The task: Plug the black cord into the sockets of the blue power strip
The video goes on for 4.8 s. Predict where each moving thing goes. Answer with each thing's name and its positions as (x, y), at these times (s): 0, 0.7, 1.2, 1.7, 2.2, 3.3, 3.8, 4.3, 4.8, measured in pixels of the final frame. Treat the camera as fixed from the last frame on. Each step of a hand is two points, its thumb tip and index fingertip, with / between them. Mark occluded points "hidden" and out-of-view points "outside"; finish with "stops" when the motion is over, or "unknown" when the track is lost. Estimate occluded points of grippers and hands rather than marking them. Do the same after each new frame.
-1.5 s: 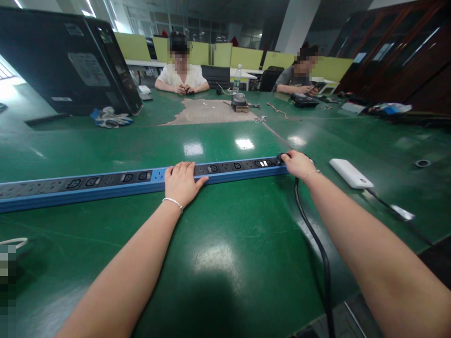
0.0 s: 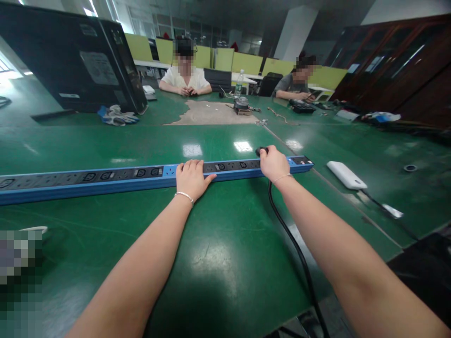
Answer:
black power cord with plug: (261, 151) (213, 162) (208, 166) (210, 165) (210, 166) (158, 163) (168, 168) (168, 170) (170, 167)
left hand: (215, 173)/(204, 161) (211, 172)/(200, 157) (212, 173)/(201, 158) (209, 171)/(200, 157) (208, 171)/(210, 156) (162, 166)/(161, 157) (171, 170)/(172, 162) (175, 169)/(171, 162) (175, 169)/(172, 161)
right hand: (260, 151)/(262, 153) (211, 158)/(213, 163) (202, 165)/(203, 164) (209, 166)/(210, 165) (210, 160)/(208, 159) (227, 168)/(227, 159) stops

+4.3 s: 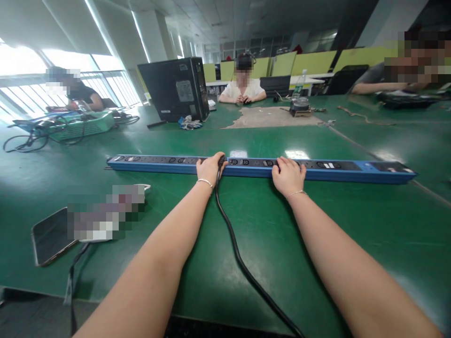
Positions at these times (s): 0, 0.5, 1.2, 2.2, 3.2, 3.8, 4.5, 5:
black power cord with plug: (221, 161) (223, 159) (183, 147) (188, 159) (219, 155) (220, 161) (256, 157) (257, 161)
left hand: (227, 161)/(224, 156) (227, 161)/(225, 155) (188, 149)/(188, 143) (192, 161)/(191, 154) (224, 158)/(223, 153) (225, 163)/(224, 157) (260, 160)/(258, 153) (262, 164)/(260, 158)

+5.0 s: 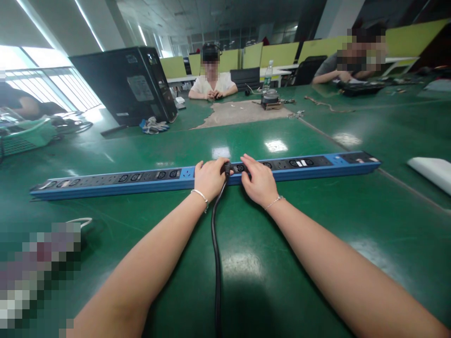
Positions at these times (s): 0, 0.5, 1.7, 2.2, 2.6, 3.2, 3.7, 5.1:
black power cord with plug: (226, 168) (227, 170) (283, 160) (284, 163) (286, 161) (328, 155) (325, 159) (328, 155)
left hand: (231, 171)/(229, 164) (224, 174)/(221, 163) (237, 181)/(224, 164) stops
right hand: (244, 174)/(239, 159) (225, 169)/(220, 162) (285, 161)/(282, 153) (284, 164)/(280, 155) (293, 159)/(290, 149) (330, 156)/(328, 150) stops

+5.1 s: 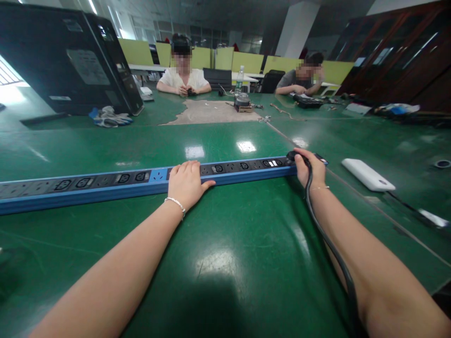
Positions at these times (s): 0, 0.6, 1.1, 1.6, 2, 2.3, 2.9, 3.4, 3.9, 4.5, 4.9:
black power cord with plug: (292, 156) (290, 159) (263, 159) (258, 163) (258, 150) (211, 161) (202, 164) (204, 169) (209, 170) (151, 167) (157, 173)
left hand: (213, 181)/(201, 164) (213, 181)/(201, 164) (214, 182)/(202, 165) (212, 182)/(202, 164) (207, 182)/(191, 164) (207, 182)/(190, 165) (194, 174)/(190, 164) (202, 179)/(192, 159) (203, 170)/(210, 163) (155, 170)/(156, 158) (161, 176)/(163, 167)
right hand: (297, 157)/(293, 151) (293, 162)/(291, 154) (266, 158)/(262, 152) (257, 165)/(254, 156) (262, 150)/(258, 142) (212, 159)/(207, 153) (199, 161)/(196, 158) (209, 179)/(201, 162) (215, 180)/(212, 158) (214, 181)/(206, 167) (214, 181)/(206, 168)

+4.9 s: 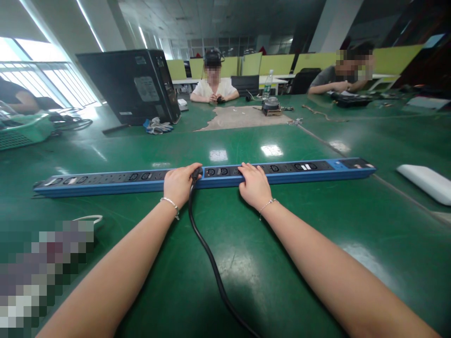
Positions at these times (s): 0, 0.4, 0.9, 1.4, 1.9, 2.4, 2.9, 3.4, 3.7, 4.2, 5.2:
black power cord with plug: (197, 172) (196, 172) (156, 163) (154, 170) (156, 170) (155, 174) (156, 175) (158, 175) (153, 170) (185, 165) (197, 169)
left hand: (200, 175)/(201, 167) (200, 176)/(200, 168) (159, 166)/(158, 157) (157, 172)/(159, 164) (159, 173)/(161, 164) (159, 177)/(161, 168) (159, 177)/(160, 167) (158, 176)/(162, 167) (155, 173)/(154, 162) (188, 169)/(189, 158) (196, 182)/(193, 166)
right hand: (244, 182)/(237, 169) (244, 182)/(236, 170) (244, 182)/(237, 169) (244, 182)/(237, 169) (244, 182)/(237, 169) (243, 182)/(237, 169) (132, 212)/(140, 207) (133, 210)/(135, 208) (140, 211)/(140, 211) (243, 172)/(242, 167) (194, 165)/(189, 156)

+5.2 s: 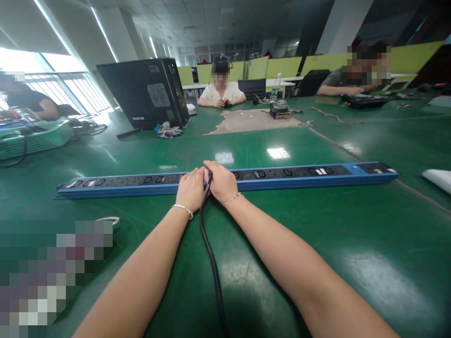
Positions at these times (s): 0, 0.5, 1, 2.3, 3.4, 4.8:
black power cord with plug: (209, 173) (254, 169) (248, 170) (305, 169) (347, 164) (376, 157)
right hand: (206, 169)/(201, 160) (252, 170)/(247, 162) (245, 170)/(241, 162) (304, 166)/(299, 161) (347, 164)/(342, 158) (383, 157)/(376, 151)

